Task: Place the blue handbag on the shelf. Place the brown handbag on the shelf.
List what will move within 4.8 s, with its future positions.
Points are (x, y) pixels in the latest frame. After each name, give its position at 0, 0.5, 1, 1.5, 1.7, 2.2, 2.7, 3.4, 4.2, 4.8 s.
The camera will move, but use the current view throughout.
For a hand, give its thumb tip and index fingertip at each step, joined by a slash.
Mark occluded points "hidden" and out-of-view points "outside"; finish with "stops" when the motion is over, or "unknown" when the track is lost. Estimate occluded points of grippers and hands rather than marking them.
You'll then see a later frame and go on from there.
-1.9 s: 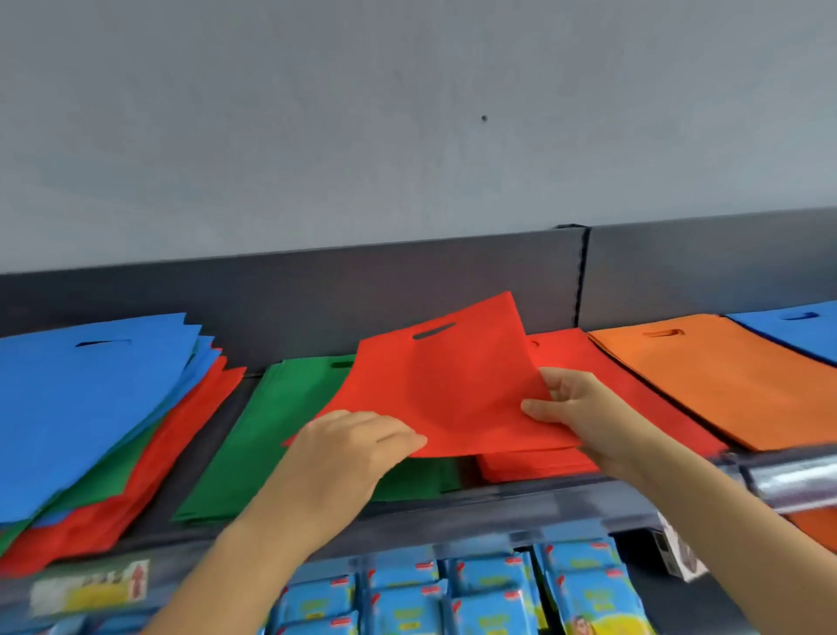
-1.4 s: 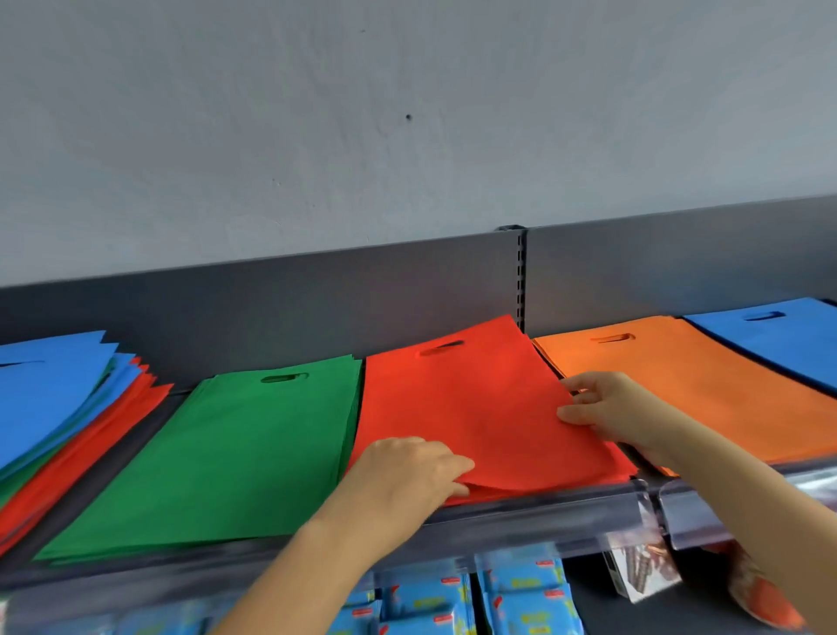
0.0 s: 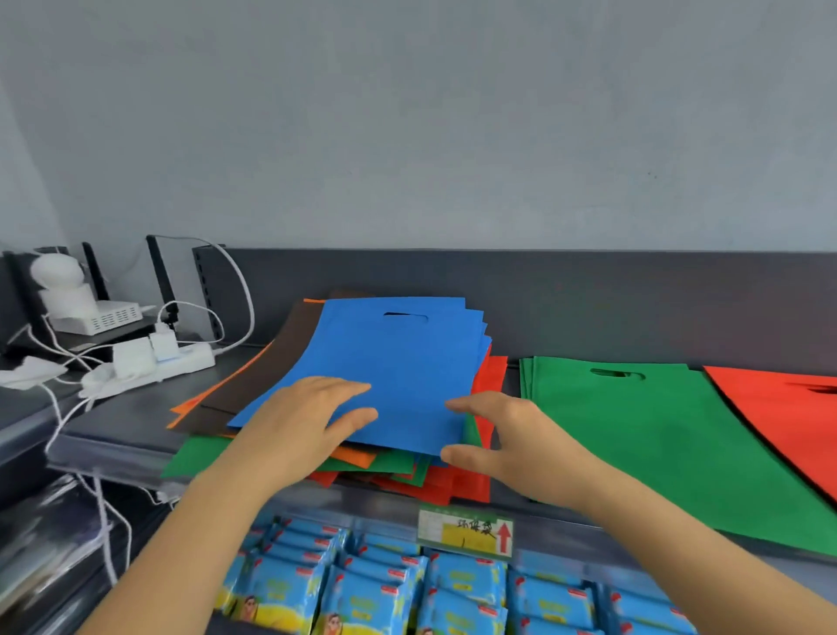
blue handbag: (382, 367) (343, 360) (352, 358) (347, 363) (351, 360) (659, 358) outside outside hidden hidden
left hand: (379, 413)/(376, 378) (356, 426)/(360, 390) (348, 389)/(322, 415) (354, 435)/(368, 397) (351, 441)/(367, 391) (482, 427)/(542, 401) outside outside outside outside
right hand: (440, 446)/(439, 389) (420, 374)/(442, 392) (475, 344)/(482, 376) (433, 383)/(439, 391) (435, 401)/(431, 384) (732, 415)/(724, 380) outside outside outside outside

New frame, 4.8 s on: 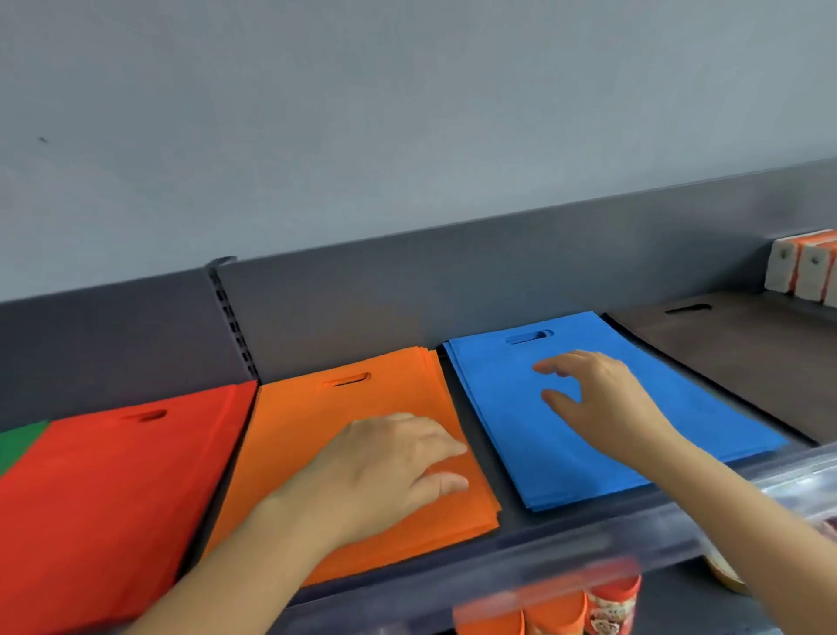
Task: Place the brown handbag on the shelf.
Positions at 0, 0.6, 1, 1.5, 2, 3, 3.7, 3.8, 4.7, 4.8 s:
brown handbag: outside outside outside outside outside outside (94, 455) (159, 478) (586, 390) (612, 385)
left hand: (472, 475)/(479, 435) outside outside outside outside outside outside outside (397, 419)/(440, 439) (432, 408)/(475, 423)
right hand: (544, 387)/(533, 359) outside outside outside outside outside outside outside (626, 483)/(624, 425) (671, 467)/(672, 414)

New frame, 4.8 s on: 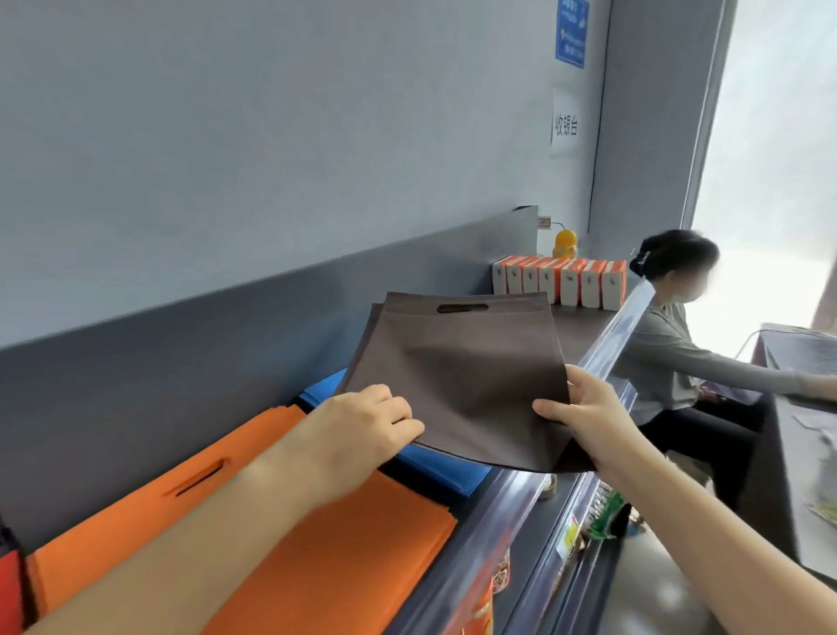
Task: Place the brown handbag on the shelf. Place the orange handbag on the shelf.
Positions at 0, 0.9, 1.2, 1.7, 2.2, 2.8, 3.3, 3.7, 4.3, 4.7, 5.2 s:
brown handbag: (464, 377) (526, 324) (520, 327) (508, 331) stops
left hand: (351, 449)/(400, 442) (509, 359)/(533, 352) (551, 377)/(557, 359) (553, 346)/(548, 345) (361, 486)/(345, 455) unknown
right hand: (536, 410)/(529, 374) (574, 294)/(568, 304) (585, 312)/(572, 293) (547, 315)/(532, 307) (399, 417)/(374, 408) unknown

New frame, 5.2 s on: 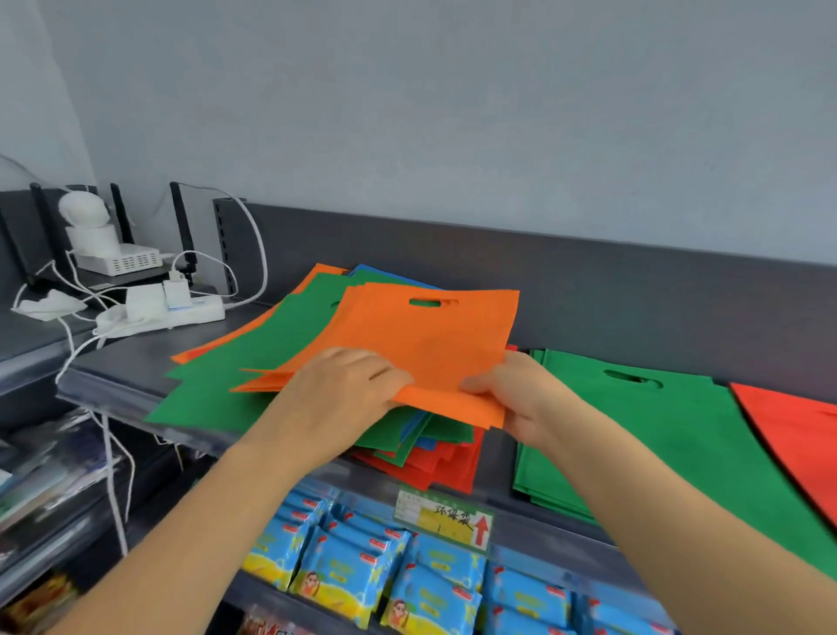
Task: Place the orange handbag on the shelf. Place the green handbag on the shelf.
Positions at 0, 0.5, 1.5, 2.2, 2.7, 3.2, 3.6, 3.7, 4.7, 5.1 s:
orange handbag: (405, 347) (657, 371) outside outside stops
green handbag: (255, 360) (255, 360) (255, 360) (255, 360) (255, 360) (255, 360) (255, 360) (255, 360) (337, 337) (354, 319)
left hand: (373, 406)/(399, 385) (546, 420)/(609, 405) outside outside outside (804, 631)/(758, 546) (496, 560)/(484, 484) (446, 550)/(436, 479) (288, 372)/(287, 379) (287, 320)/(278, 330)
right hand: (459, 387)/(452, 361) (765, 412)/(768, 379) outside outside outside outside (623, 543)/(582, 477) (565, 516)/(532, 460) (395, 436)/(403, 370) (415, 404)/(407, 374)

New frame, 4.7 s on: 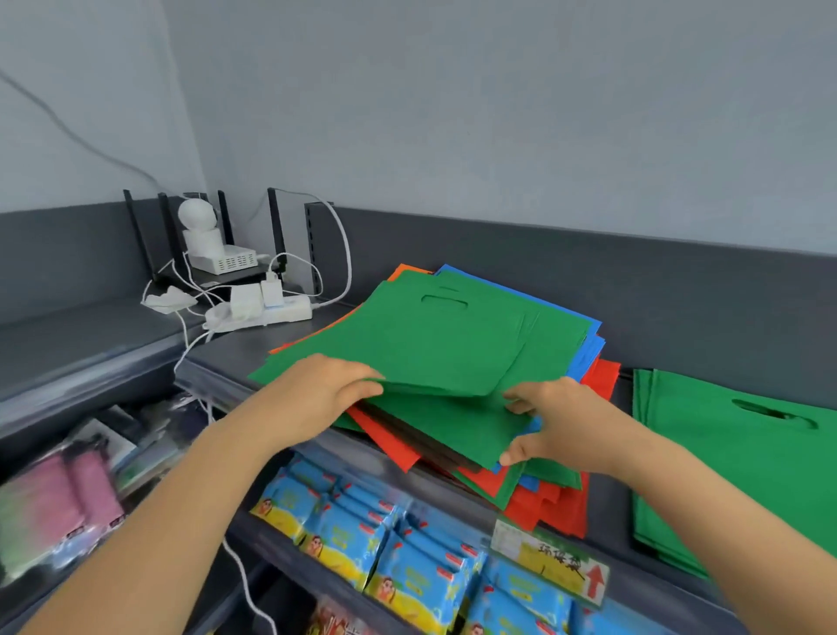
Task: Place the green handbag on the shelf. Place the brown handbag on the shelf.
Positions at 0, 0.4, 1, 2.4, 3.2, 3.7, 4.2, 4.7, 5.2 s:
green handbag: (418, 343) (434, 325) (451, 353) (503, 373) (782, 502) (775, 485) stops
brown handbag: (425, 443) (425, 443) (425, 443) (425, 443) (425, 443) (425, 443) (425, 443) (427, 341) (426, 333)
left hand: (383, 383)/(379, 388) (383, 329)/(371, 337) (440, 442)/(428, 368) (473, 434)/(508, 426) outside/(792, 511) (823, 562)/(752, 497) (449, 440)/(440, 358) (398, 382)/(381, 400) (389, 347)/(360, 372)
right hand: (492, 460)/(497, 386) (511, 425)/(501, 390) (499, 374)/(541, 389) (576, 414)/(568, 392) outside (792, 532)/(768, 462) (498, 457)/(492, 381) (478, 383)/(524, 402) (542, 357)/(523, 387)

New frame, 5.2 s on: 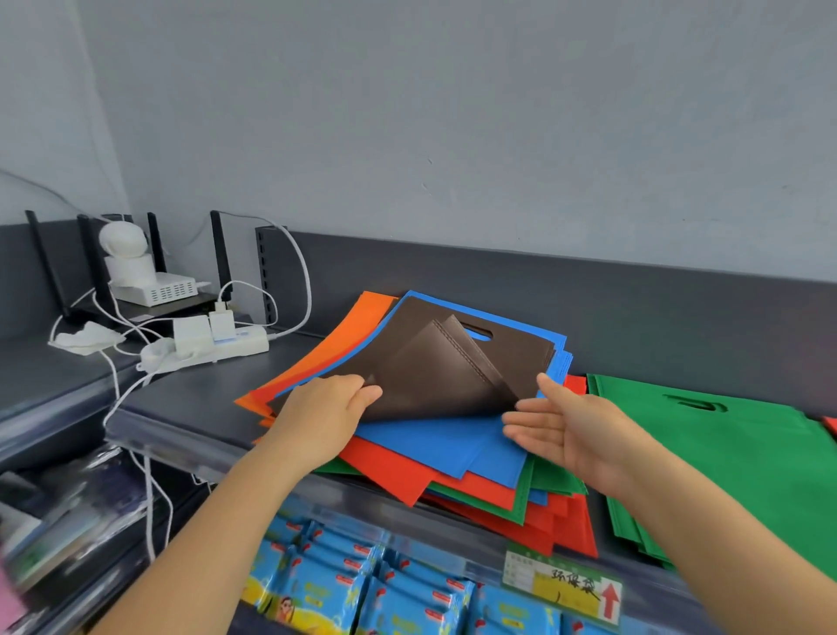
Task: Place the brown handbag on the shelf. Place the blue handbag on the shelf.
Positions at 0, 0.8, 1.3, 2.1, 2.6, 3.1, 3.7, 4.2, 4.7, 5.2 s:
brown handbag: (432, 364) (706, 429) outside outside hidden hidden hidden hidden hidden hidden
left hand: (377, 379)/(348, 408) (758, 514)/(756, 510) outside outside unknown
right hand: (533, 379)/(515, 410) outside outside unknown

